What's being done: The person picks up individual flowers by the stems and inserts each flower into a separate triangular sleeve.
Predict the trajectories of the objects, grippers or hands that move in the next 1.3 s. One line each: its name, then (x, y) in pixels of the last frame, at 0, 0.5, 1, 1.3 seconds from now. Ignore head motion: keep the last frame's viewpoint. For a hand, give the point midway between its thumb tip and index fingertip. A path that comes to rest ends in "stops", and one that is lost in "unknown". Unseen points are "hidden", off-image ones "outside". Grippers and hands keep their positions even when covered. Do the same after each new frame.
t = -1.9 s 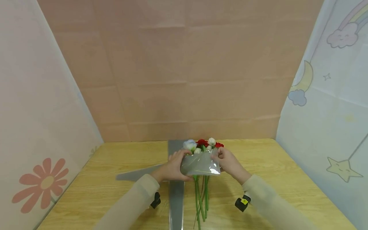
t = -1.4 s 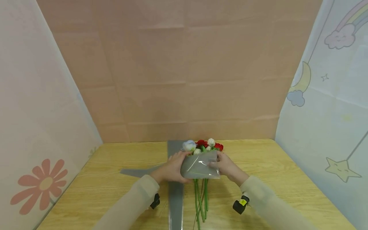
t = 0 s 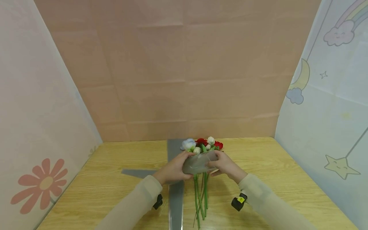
right hand: (209, 162) (210, 159) (213, 169) unknown

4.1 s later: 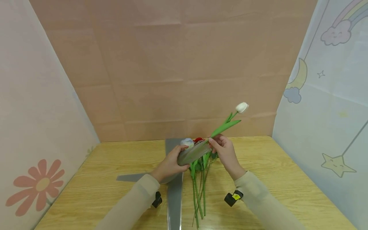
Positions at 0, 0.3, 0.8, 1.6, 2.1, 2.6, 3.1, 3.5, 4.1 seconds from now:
translucent gray triangular sleeve: (182, 159) (183, 159) (183, 159) (180, 160) (181, 160) (180, 160) (180, 158) (180, 148) hidden
white tulip with green stem: (208, 139) (205, 143) (204, 144) (197, 154) (197, 153) (196, 152) (193, 145) (192, 130) hidden
left hand: (192, 157) (192, 158) (192, 158) (190, 158) (190, 157) (190, 158) (180, 147) (176, 138) unknown
right hand: (211, 140) (209, 145) (207, 148) (205, 150) (208, 149) (205, 151) (205, 149) (209, 131) unknown

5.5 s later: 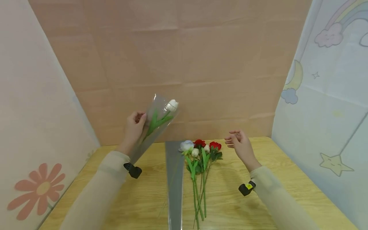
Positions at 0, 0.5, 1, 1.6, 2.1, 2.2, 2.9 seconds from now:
translucent gray triangular sleeve: (148, 134) (133, 160) (135, 168) (130, 176) (125, 183) stops
white tulip with green stem: (146, 137) (133, 162) (132, 171) (131, 173) stops
left hand: (147, 115) (136, 143) (133, 155) (154, 150) (176, 174) (176, 177) (167, 170)
right hand: (233, 133) (232, 140) (230, 142) (228, 142) (225, 143) stops

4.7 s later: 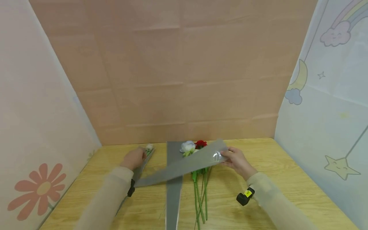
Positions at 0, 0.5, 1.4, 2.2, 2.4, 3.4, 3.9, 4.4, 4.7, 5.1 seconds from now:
translucent gray triangular sleeve: (186, 165) (194, 165) (192, 160) (190, 161) (189, 160) (187, 161) (188, 162) (187, 160) stops
left hand: (152, 162) (199, 166) (195, 161) (195, 164) (195, 163) stops
right hand: (225, 152) (218, 150) (222, 153) (218, 148) (219, 144) (216, 156) (216, 153) (215, 153) (215, 152) (219, 149)

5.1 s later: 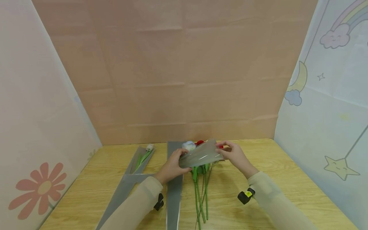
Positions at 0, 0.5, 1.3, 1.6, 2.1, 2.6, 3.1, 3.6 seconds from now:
pale pink tulip with green stem: (206, 178) (206, 178) (206, 177) (210, 175) (218, 157) (227, 139) (235, 129) hidden
right hand: (219, 150) (225, 149) (210, 180) (211, 173) (219, 157) (228, 138) (238, 129) unknown

